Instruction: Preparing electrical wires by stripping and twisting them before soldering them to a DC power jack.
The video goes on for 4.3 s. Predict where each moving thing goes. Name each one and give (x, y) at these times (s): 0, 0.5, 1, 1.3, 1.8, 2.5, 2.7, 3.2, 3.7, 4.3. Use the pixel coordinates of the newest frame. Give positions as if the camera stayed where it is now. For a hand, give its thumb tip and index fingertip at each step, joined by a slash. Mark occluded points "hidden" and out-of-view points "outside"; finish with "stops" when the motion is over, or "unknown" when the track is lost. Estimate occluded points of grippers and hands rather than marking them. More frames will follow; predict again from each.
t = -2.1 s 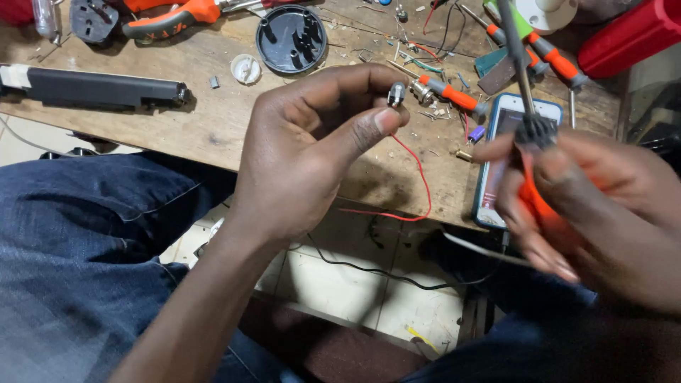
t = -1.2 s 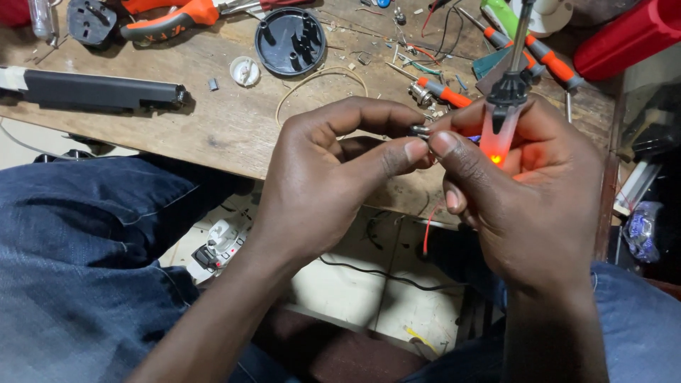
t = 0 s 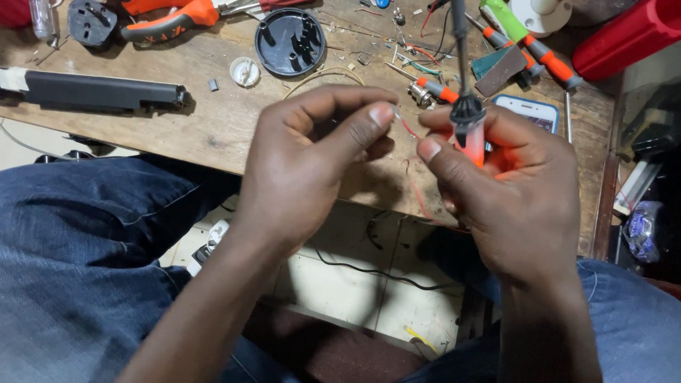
DC power jack with red wire: (396, 113) (301, 66) (320, 88) (323, 78) (284, 61) (271, 81) (286, 84) (297, 87) (293, 80) (296, 73)
soldering iron with glowing translucent handle: (467, 113) (489, 97) (477, 99) (483, 98) (546, 86) (400, 134) (402, 133) (398, 134) (386, 133) (386, 133)
left hand: (386, 112)/(394, 104) (286, 48)/(307, 45) (316, 72)/(322, 66) (314, 69)/(319, 59) (274, 50)/(273, 47) (266, 104)/(307, 65) (275, 108)/(306, 78) (299, 95)/(311, 72) (304, 90)/(307, 69) (311, 84)/(314, 62)
right hand: (421, 142)/(425, 123) (443, 126)/(452, 125) (439, 131)/(450, 125) (451, 131)/(454, 125) (496, 119)/(498, 117) (393, 158)/(404, 141) (400, 160)/(410, 146) (401, 145)/(419, 138) (437, 57)/(428, 55) (446, 61)/(452, 77)

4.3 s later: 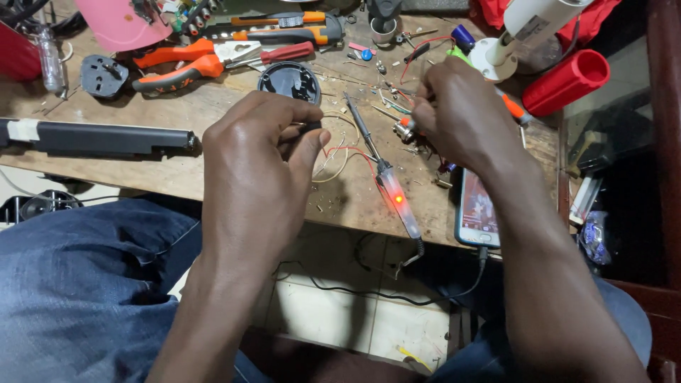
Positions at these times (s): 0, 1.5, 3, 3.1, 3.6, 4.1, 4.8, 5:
DC power jack with red wire: (310, 127) (403, 173) (410, 188) (410, 187) (393, 186) (393, 181) (395, 178) (399, 182)
short thin black wire: hidden (403, 167) (413, 183) (412, 183) (406, 210) (388, 164) (406, 168) (407, 163)
left hand: (322, 135)/(325, 118) (398, 173)/(399, 170) (407, 185)/(413, 180) (407, 185)/(412, 179) (388, 181)/(395, 180) (390, 180)/(393, 185) (394, 178)/(398, 181) (397, 182)/(405, 186)
right hand: (424, 106)/(430, 120) (408, 173)/(404, 185) (425, 183)/(422, 191) (425, 182)/(421, 190) (401, 189)/(403, 179) (400, 178)/(406, 167) (405, 175)/(406, 170) (406, 178)/(411, 173)

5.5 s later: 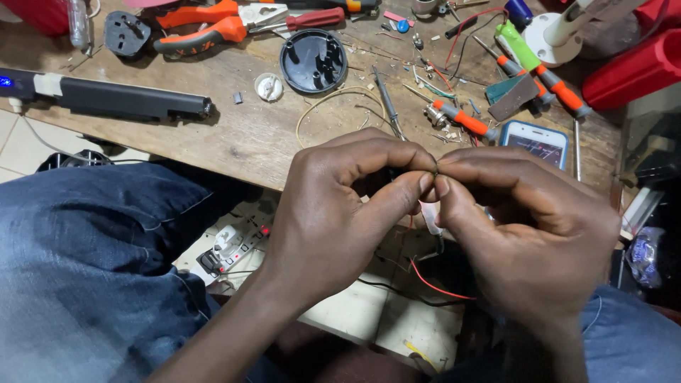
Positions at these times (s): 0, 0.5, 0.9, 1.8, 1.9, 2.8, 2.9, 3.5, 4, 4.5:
DC power jack with red wire: (430, 179) (434, 187) (434, 177) (426, 161) (426, 160) (439, 161) (443, 163) (456, 179) (455, 175) (451, 169)
short thin black wire: (437, 170) (444, 171) (446, 173) (467, 169) (466, 169) (454, 170) (455, 171) (470, 179) stops
left hand: (421, 177)/(435, 171) (432, 181)/(440, 173) (433, 176)/(443, 170) (433, 178)/(449, 144) (433, 178)/(450, 144) (440, 177)/(446, 140) (444, 178)/(447, 144) (458, 192)/(457, 169) (452, 185)/(463, 158) (444, 178)/(460, 144)
right hand: (438, 180)/(444, 171) (451, 176)/(457, 170) (455, 170)/(459, 167) (474, 161)/(485, 158) (493, 156)/(496, 158) (456, 171)/(467, 157) (458, 169)/(468, 158) (470, 178)/(482, 172) (472, 179)/(483, 176) (469, 179)/(477, 176)

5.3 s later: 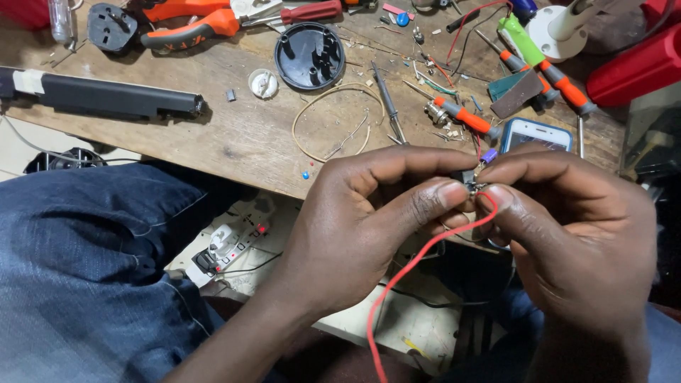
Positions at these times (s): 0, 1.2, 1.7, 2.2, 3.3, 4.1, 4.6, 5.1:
DC power jack with red wire: (467, 181) (474, 193) (486, 216) (490, 219) (492, 227) (566, 206) (468, 231) (434, 196)
short thin black wire: (481, 186) (493, 200) (504, 224) (507, 227) hidden hidden hidden (475, 199)
left hand: (459, 189)/(473, 164) (460, 194)/(487, 158) (468, 216)/(498, 195) (471, 223)/(498, 199) (473, 225)/(466, 205) (509, 324)/(519, 323) (469, 240)/(465, 199) (423, 183)/(450, 176)
right hand: (481, 192)/(489, 180) (496, 208)/(503, 193) (513, 233)/(516, 211) (516, 238)/(522, 212) (518, 227)/(483, 196) (573, 205)/(568, 192) (482, 241)/(458, 217) (482, 202)/(481, 185)

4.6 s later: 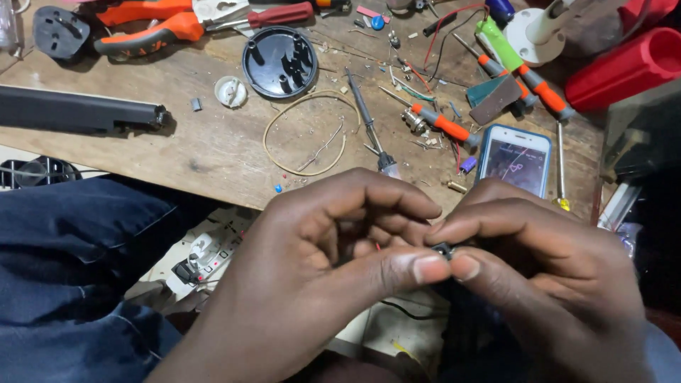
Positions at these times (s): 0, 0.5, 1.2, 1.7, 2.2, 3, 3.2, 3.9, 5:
DC power jack with red wire: (443, 252) (408, 214) (405, 196) (396, 192) (384, 184) (396, 190) (396, 190) (400, 204) (400, 199)
short thin black wire: hidden (453, 213) (493, 205) (447, 195) (414, 198) (411, 194) (411, 195) (407, 203) (422, 188)
left hand: (441, 267)/(438, 219) (394, 201)/(425, 191) (396, 195)/(391, 193) (395, 203)/(390, 183) (384, 194)/(382, 170) (396, 203)/(388, 175) (396, 204)/(391, 175) (391, 211)/(395, 202) (399, 204)/(398, 197)
right hand: (458, 262)/(434, 234) (460, 217)/(459, 198) (505, 214)/(503, 202) (462, 198)/(475, 182) (424, 196)/(430, 199) (418, 197)/(425, 194) (415, 196)/(425, 195) (406, 200)/(421, 202) (417, 195)/(435, 189)

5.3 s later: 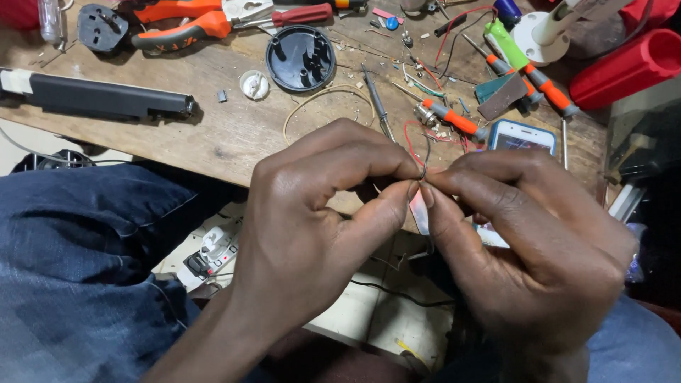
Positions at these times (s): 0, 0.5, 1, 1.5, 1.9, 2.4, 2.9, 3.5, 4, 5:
DC power jack with red wire: (415, 177) (427, 184) (413, 185) (423, 188) (425, 187) (432, 186) (433, 193) (421, 172) (424, 170) (423, 177)
short thin black wire: (427, 154) (431, 187) hidden hidden hidden (440, 187) (447, 186) (457, 176) (441, 178) (440, 178)
left hand: (411, 184)/(412, 179) (422, 192)/(421, 188) (417, 192)/(415, 189) (421, 196)/(421, 190) (420, 195)/(422, 195) (425, 190)/(430, 183) (425, 184)/(441, 186) (421, 186)/(436, 152) (419, 181)/(439, 151) (427, 185)/(436, 160)
right hand: (425, 171)/(438, 173) (434, 178)/(437, 185) (423, 181)/(423, 188) (433, 189)/(428, 189) (442, 198)/(433, 189) (443, 185)/(456, 156) (454, 182)/(459, 171) (469, 172)/(475, 171) (451, 177)/(467, 170) (449, 179)/(461, 175)

